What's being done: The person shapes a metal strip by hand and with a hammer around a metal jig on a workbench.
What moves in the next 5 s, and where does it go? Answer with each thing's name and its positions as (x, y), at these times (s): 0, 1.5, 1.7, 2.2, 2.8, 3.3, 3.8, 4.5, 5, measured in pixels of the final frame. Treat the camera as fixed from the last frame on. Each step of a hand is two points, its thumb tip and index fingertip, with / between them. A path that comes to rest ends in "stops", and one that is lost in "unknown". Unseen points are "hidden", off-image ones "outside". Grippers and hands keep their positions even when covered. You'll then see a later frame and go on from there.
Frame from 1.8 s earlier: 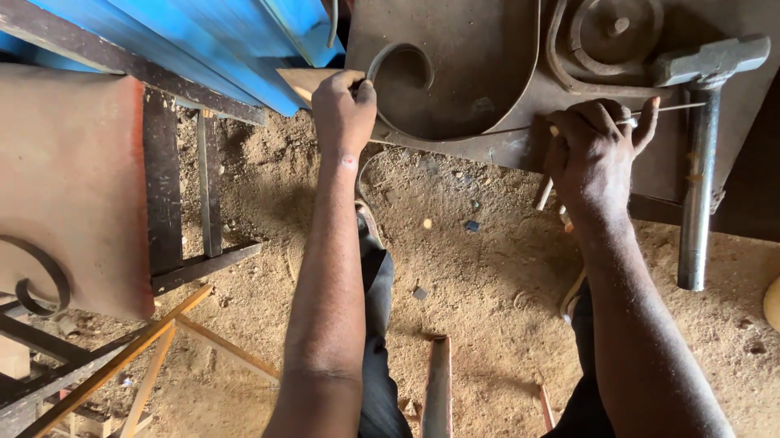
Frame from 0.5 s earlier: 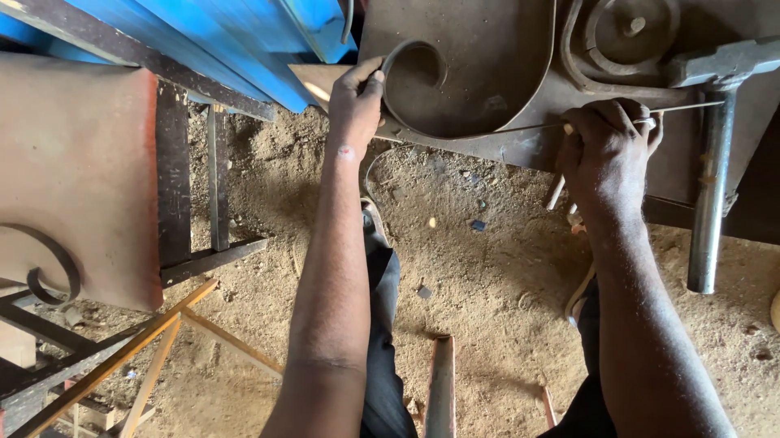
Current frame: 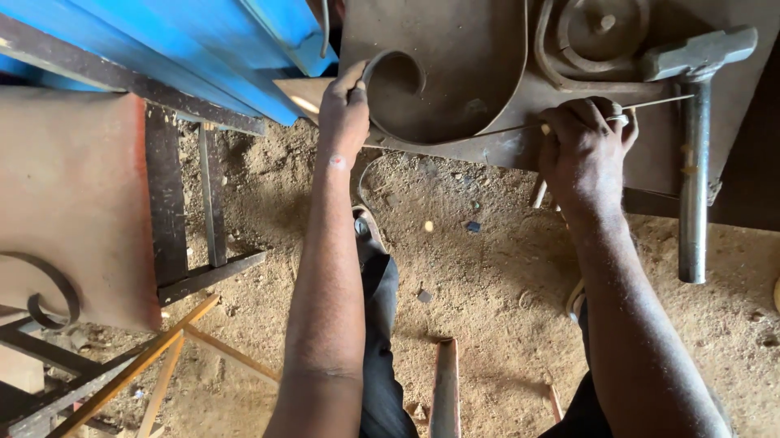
flat metal strip with curled end and straight tail: (466, 139) (507, 238) (518, 230) (552, 190) (545, 208) (463, 257) (453, 169) (447, 168) (452, 159)
steel hammer with metal handle: (696, 141) (684, 166) (689, 189) (611, 246) (656, 182) (690, 149) stops
left hand: (360, 83)/(370, 61) (490, 204)/(492, 199) (497, 196)/(498, 192) (522, 177)/(510, 169) (510, 191)/(508, 191) (441, 214)/(442, 199) (376, 131)/(362, 103) (378, 139)/(351, 97) (379, 138)/(353, 99)
right hand: (552, 139)/(545, 127) (680, 230)/(698, 209) (672, 251)/(681, 245) (604, 338)/(619, 299) (636, 255)/(668, 228) (544, 328)/(542, 287) (562, 189)/(549, 180) (567, 184)/(553, 180) (567, 167)/(561, 165)

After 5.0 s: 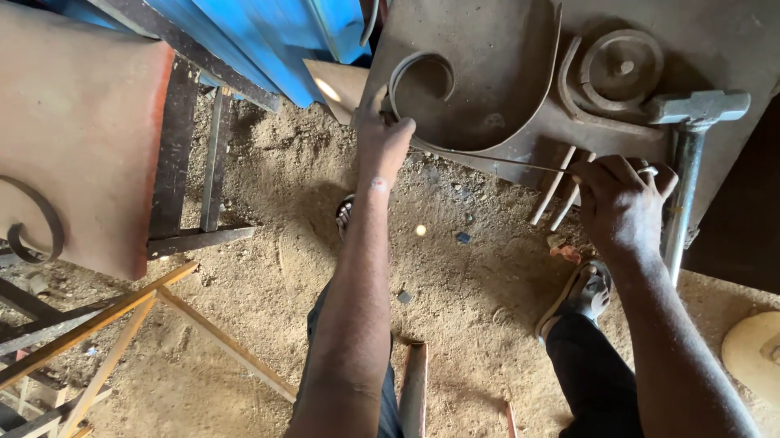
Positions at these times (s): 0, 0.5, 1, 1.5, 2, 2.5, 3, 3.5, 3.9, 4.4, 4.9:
flat metal strip with curled end and straight tail: (475, 156) (478, 155) (479, 154) (479, 155) (480, 153) (478, 153) (479, 150) (549, 251) (572, 275) (587, 228) (563, 204)
steel hammer with metal handle: (686, 180) (686, 180) (686, 180) (686, 180) (686, 180) (686, 180) (686, 180) (686, 180) (704, 192) (706, 316) (598, 296)
left hand: (408, 125)/(388, 83) (408, 125)/(390, 87) (404, 116)/(392, 88) (401, 120)/(393, 79) (398, 108)/(393, 80) (397, 109)/(394, 81) (397, 103)/(392, 75) (495, 184)/(491, 181) (534, 240)/(530, 239) (540, 200)/(534, 199) (539, 196)/(532, 189)
right hand: (581, 180)/(576, 178) (586, 175)/(582, 172) (594, 176)/(588, 173) (589, 175)/(588, 175) (594, 174)/(588, 171) (596, 172)/(589, 164) (602, 167)/(594, 163) (729, 323)/(726, 310) (683, 221)/(744, 208) (667, 346)/(662, 335) (594, 320)/(610, 292)

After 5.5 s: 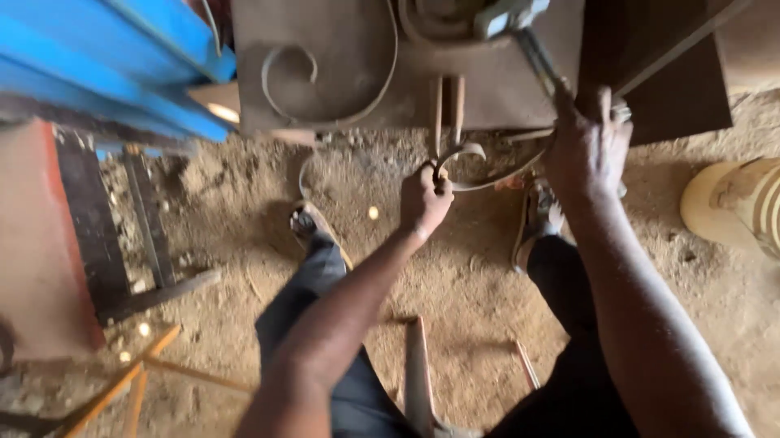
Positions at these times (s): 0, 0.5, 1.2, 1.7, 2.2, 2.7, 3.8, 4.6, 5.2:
flat metal strip with curled end and straight tail: (494, 183) (432, 215) (341, 151) (352, 134) (353, 110) (360, 103) (364, 106) stops
steel hammer with metal handle: (548, 79) (534, 63) stops
left hand: (443, 171)/(444, 171) (362, 191)/(355, 203) (267, 71)/(270, 67) (255, 72)/(257, 66) (258, 78)/(252, 72) (258, 85)/(259, 81) (258, 78)/(263, 89) (259, 75)/(262, 76) (257, 73)/(261, 75)
right hand: (560, 128)/(561, 84) (480, 210)/(477, 183) (420, 176)/(400, 162) (420, 139)/(404, 131) (432, 95)/(421, 92) (437, 84)/(425, 78) (439, 85)/(428, 80) (440, 86)/(426, 78) (443, 85)/(432, 81)

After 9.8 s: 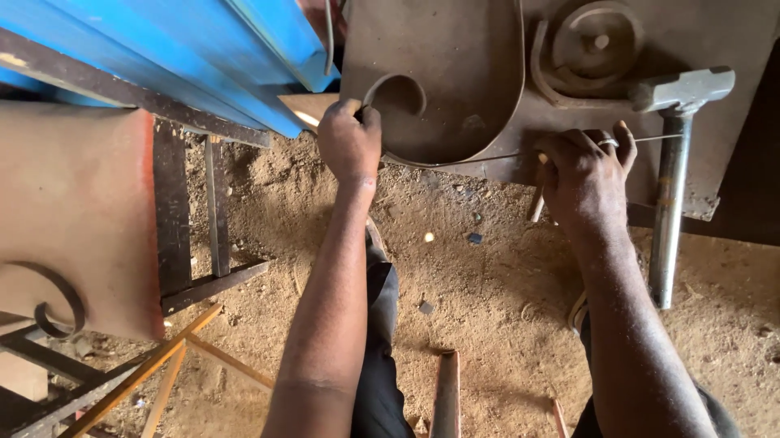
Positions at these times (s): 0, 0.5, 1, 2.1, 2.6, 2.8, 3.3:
left hand: (370, 109)/(364, 111) (367, 107)/(364, 110) (364, 107)/(360, 111) (355, 103)/(351, 101) (358, 97)/(353, 88) (357, 99)/(353, 94) (355, 92)/(349, 95)
right hand: (547, 159)/(538, 147) (541, 160)/(540, 145) (548, 257)/(546, 248) (534, 237)/(539, 219) (537, 236)/(545, 217) (538, 236)/(545, 216) (541, 226)/(546, 212)

